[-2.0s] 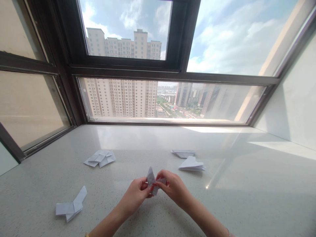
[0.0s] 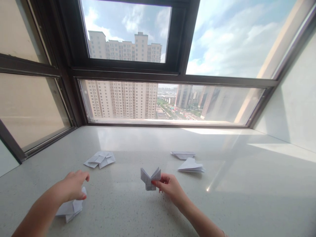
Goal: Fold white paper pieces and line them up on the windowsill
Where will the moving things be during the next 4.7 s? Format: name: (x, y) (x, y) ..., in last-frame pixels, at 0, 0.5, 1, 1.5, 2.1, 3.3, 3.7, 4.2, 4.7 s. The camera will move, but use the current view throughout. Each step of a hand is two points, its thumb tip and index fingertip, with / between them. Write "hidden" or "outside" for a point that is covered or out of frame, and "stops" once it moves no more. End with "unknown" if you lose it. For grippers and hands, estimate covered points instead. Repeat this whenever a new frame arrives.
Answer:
white origami butterfly bundle: (150, 180) (150, 178) (154, 178) (153, 187) (151, 187) (151, 189) (150, 181) (149, 183) (149, 183)
white origami butterfly: (73, 207) (78, 203) (149, 187) (150, 196) (149, 198) (149, 198) hidden hidden hidden
left hand: (82, 196)/(86, 185) (87, 195)/(83, 191) (151, 184)/(148, 187) (151, 191)/(152, 192) (150, 193)/(150, 191) (152, 192)/(152, 181) (152, 182)/(154, 176) (151, 183)/(151, 184) (151, 185)/(150, 187)
right hand: (153, 182)/(152, 184) (153, 181)/(153, 184) (151, 186)/(151, 189) (148, 193)/(151, 199) (148, 194)/(151, 199) (150, 187)/(154, 193) (155, 179)/(155, 183) (155, 181)/(155, 185) (152, 184)/(152, 180)

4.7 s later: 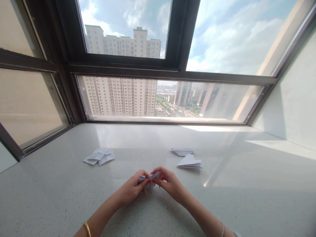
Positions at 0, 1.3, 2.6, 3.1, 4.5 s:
white origami butterfly bundle: (149, 179) (150, 182) (150, 181) (151, 179) (151, 172)
left hand: (151, 181)/(150, 183) (152, 181)/(152, 186) (147, 178)/(150, 173) (152, 177)/(151, 170) (153, 177)/(153, 181)
right hand: (152, 180)/(151, 176) (152, 181)/(153, 181) (152, 181)/(152, 183) (154, 177)/(155, 179) (154, 175)/(155, 179)

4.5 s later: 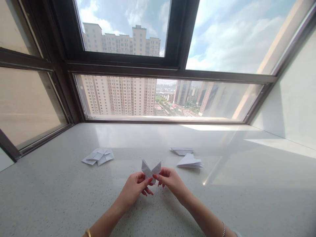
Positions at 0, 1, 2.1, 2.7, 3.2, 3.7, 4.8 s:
white origami butterfly bundle: (151, 172) (195, 181) stops
folded white paper square: (98, 155) (98, 155) (98, 155) (96, 154) (92, 159) (157, 173) (151, 172)
folded white paper square: (89, 160) (89, 160) (89, 160) (89, 160) (89, 160) (89, 160) (109, 156)
left hand: (153, 177)/(152, 181) (153, 178)/(153, 180) (154, 178)/(154, 180) (112, 159)/(113, 153) (95, 156)/(95, 155) (151, 183)/(159, 181) (115, 162)/(111, 157)
right hand: (153, 175)/(155, 179) (198, 184)/(208, 189) (202, 176)/(207, 175) (146, 182)/(152, 189) (147, 180)/(151, 188) (157, 168)/(149, 176) (156, 170)/(150, 178)

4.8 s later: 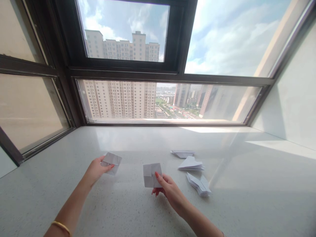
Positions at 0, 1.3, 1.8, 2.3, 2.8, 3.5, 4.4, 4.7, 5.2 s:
folded white paper square: (112, 159) (147, 183) hidden hidden hidden hidden hidden hidden hidden
folded white paper square: (112, 169) (112, 169) (112, 169) (112, 169) (112, 169) (112, 169) (125, 164) (131, 173) (127, 188)
left hand: (116, 165)/(113, 160) (146, 171)/(150, 170) (149, 173)/(152, 170) (150, 174)/(152, 170) (148, 171)/(149, 175) (130, 166)/(130, 166) (127, 172)/(128, 167) (133, 175)/(134, 172) (131, 184)/(128, 174)
right hand: (157, 173)/(152, 181) (155, 176)/(156, 174) (155, 176)/(158, 174) (154, 176)/(157, 176) (154, 176)/(156, 175) (154, 175)/(153, 181) (153, 176)/(152, 182) (154, 176)/(152, 181) (155, 174)/(154, 181)

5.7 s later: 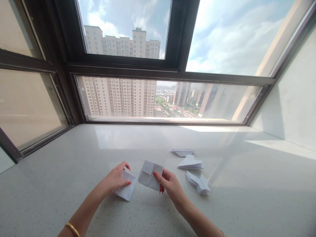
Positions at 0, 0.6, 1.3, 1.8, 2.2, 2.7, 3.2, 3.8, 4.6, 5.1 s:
folded white paper square: (151, 175) (149, 177) (150, 177) (149, 179) (149, 179) (150, 177) (144, 189) (143, 189) (141, 187) (143, 187)
folded white paper square: (126, 186) (140, 181) (140, 180) hidden hidden hidden hidden hidden hidden hidden
left hand: (130, 182)/(130, 172) (150, 180)/(146, 166) (141, 165)/(149, 170) (144, 166)/(153, 174) (148, 170)/(154, 176) (148, 169)/(153, 165) (148, 173)/(151, 176) (142, 166)/(144, 182) (138, 162)/(139, 179) (146, 173)/(150, 162)
right hand: (155, 172)/(153, 178) (154, 175)/(148, 176) (154, 174)/(153, 180) (153, 176)/(154, 183) (152, 177)/(154, 184) (155, 173)/(154, 175) (150, 181)/(149, 187) (148, 182)/(148, 188) (148, 183)/(147, 200) (148, 185)/(149, 200)

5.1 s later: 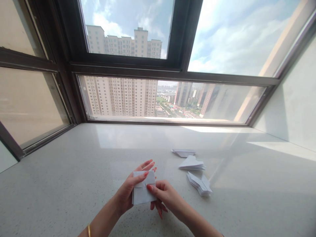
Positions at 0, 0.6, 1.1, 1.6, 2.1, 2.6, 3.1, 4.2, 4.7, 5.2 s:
folded white paper square: (144, 187) (145, 185) (146, 182) (146, 183) (146, 183) (147, 184) (169, 209) (218, 216) (215, 204) (215, 204)
left hand: (147, 173)/(151, 162) (143, 168)/(151, 163) (139, 163)/(151, 164) (140, 163)/(146, 172) (147, 170)/(152, 164) (148, 171)/(153, 165) (142, 168)/(146, 158) (149, 177)/(153, 179) (143, 180)/(145, 185) (140, 185)/(142, 189)
right hand: (149, 185)/(150, 200) (149, 183)/(150, 199) (152, 182)/(151, 197) (150, 182)/(150, 199) (150, 182)/(150, 197) (152, 179)/(152, 187) (170, 198)/(180, 204) (224, 200)/(224, 197) (158, 183)/(157, 168) (153, 182)/(151, 170)

